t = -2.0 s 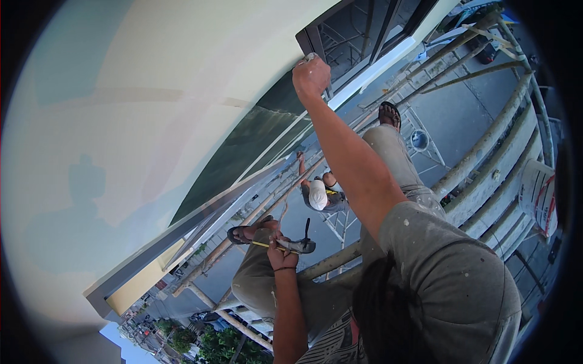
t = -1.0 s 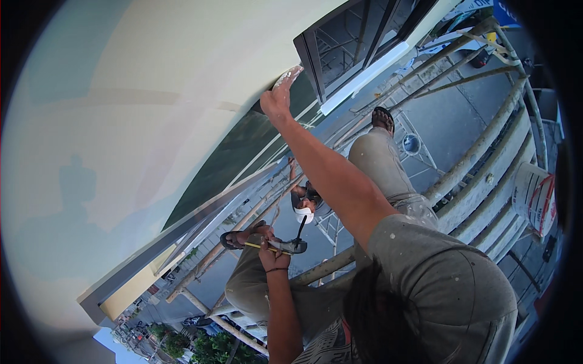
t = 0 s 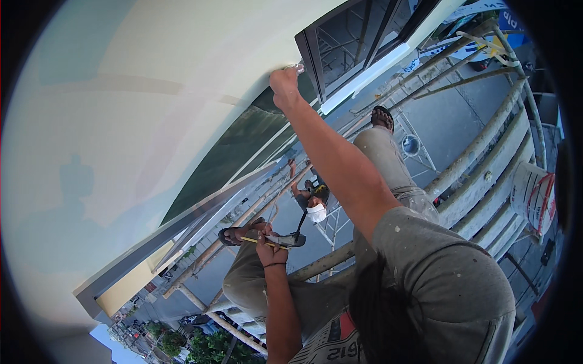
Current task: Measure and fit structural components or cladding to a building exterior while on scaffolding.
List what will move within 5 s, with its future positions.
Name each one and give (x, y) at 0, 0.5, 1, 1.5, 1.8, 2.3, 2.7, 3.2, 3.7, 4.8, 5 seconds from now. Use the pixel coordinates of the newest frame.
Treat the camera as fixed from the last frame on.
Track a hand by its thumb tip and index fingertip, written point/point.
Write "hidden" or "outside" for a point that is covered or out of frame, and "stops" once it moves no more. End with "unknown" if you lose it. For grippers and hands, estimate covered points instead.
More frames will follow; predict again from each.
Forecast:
tape measure: (288, 240) (284, 248) (288, 235) (281, 233) (262, 240) (246, 230) (307, 211) hidden hidden hidden hidden
yellow pencil: (261, 242) (256, 253) (260, 243) (253, 246) (250, 240) (242, 234) (228, 231) (225, 226) (229, 233) stops
left hand: (258, 233)/(262, 230) (253, 241)/(258, 237) (253, 235)/(259, 229) (248, 238)/(252, 231) (247, 232)/(251, 224) (235, 229)/(235, 220) (223, 225)/(222, 218) (222, 220)/(222, 212) (225, 227)/(224, 222) stops
right hand: (269, 74)/(291, 63) (263, 78)/(285, 64) (235, 129)/(235, 127) (289, 212)/(290, 198) (289, 259)/(253, 240) (255, 244)/(226, 223) (299, 268)/(299, 230) unknown

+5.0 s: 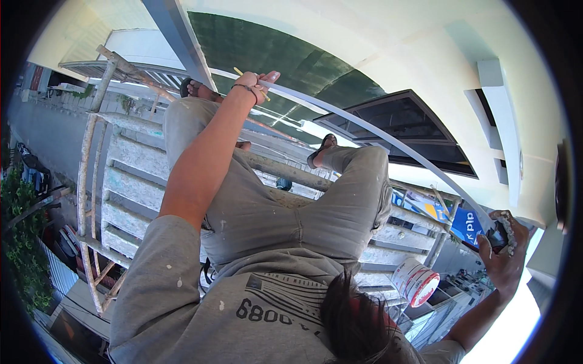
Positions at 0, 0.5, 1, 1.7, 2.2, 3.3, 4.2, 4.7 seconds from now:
tape measure: (498, 237) (483, 194) (390, 132) (385, 159) (369, 152) (335, 124) (312, 101) (311, 100)
yellow pencil: (251, 84) (249, 82) (246, 72) (251, 74) (249, 74) (240, 58) (222, 33) (219, 32)
left hand: (257, 76)/(262, 75) (255, 73)/(262, 71) (252, 60)/(260, 58) (256, 63)/(269, 63) (256, 64)/(266, 64) (247, 49)/(254, 50) (236, 28)/(243, 28) (233, 24)/(241, 27)
right hand: (485, 242)/(507, 216) (464, 200)/(489, 169) (374, 133)/(392, 112) (374, 151)/(378, 153) (357, 144)/(361, 147) (326, 120)/(333, 120) (301, 97)/(306, 92) (301, 99)/(306, 92)

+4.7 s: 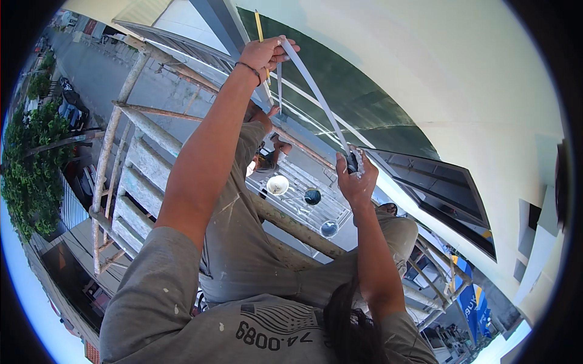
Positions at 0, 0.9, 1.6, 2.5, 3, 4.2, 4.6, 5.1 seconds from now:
tape measure: (353, 162) (343, 160) stops
right hand: (341, 157)/(349, 149) (331, 156)/(341, 145) (331, 156)/(340, 145) (332, 157)/(340, 148) stops

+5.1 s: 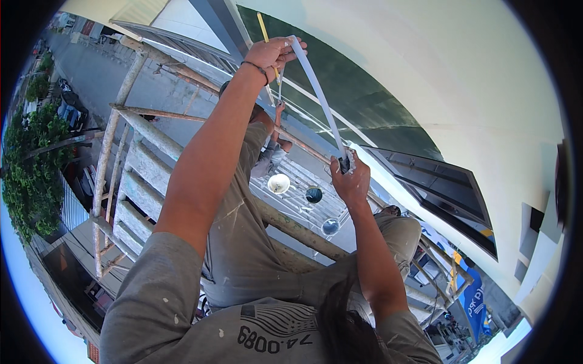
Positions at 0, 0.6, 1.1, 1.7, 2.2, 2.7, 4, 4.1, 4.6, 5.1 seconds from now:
tape measure: (345, 164) (345, 162) (343, 160) (337, 157) (335, 152) (334, 152) (334, 152) (334, 152) (337, 155) (333, 150)
yellow pencil: (269, 45) (265, 46) (267, 45) (276, 46) (276, 44) (277, 41) (278, 42) (279, 43) (282, 45) (275, 39)
left hand: (287, 40)/(296, 40) (282, 38)/(293, 37) (287, 39)/(294, 37) (298, 46)/(303, 45) stops
right hand: (335, 160)/(341, 153) (333, 158)/(341, 144) (333, 157)/(343, 134) (327, 154)/(334, 128) (327, 148)/(332, 126) (326, 148)/(332, 125) (324, 150)/(332, 127) (325, 150)/(332, 126) (328, 154)/(333, 137) (327, 148)/(333, 131)

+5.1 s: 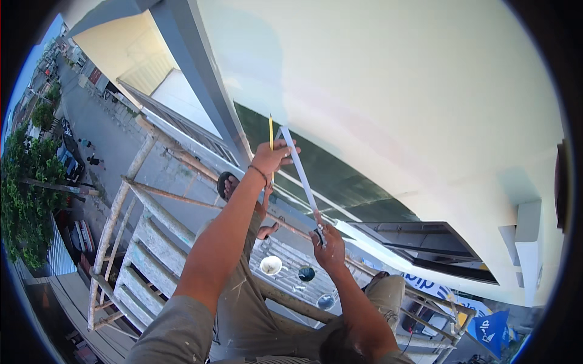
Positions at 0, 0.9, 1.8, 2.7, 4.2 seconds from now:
tape measure: (321, 237) (320, 233) (317, 243) (335, 247) (342, 224)
yellow pencil: (271, 144) (279, 159) (275, 174) (281, 166) (283, 233)
left hand: (293, 149)/(297, 143) (295, 165)/(298, 156) (291, 180)/(295, 177) (295, 171)/(299, 165) (285, 233)/(286, 244)
right hand: (315, 235)/(320, 221) (310, 237)/(316, 229) (310, 246)/(314, 236) (324, 248)/(326, 225) (332, 221)/(333, 203)

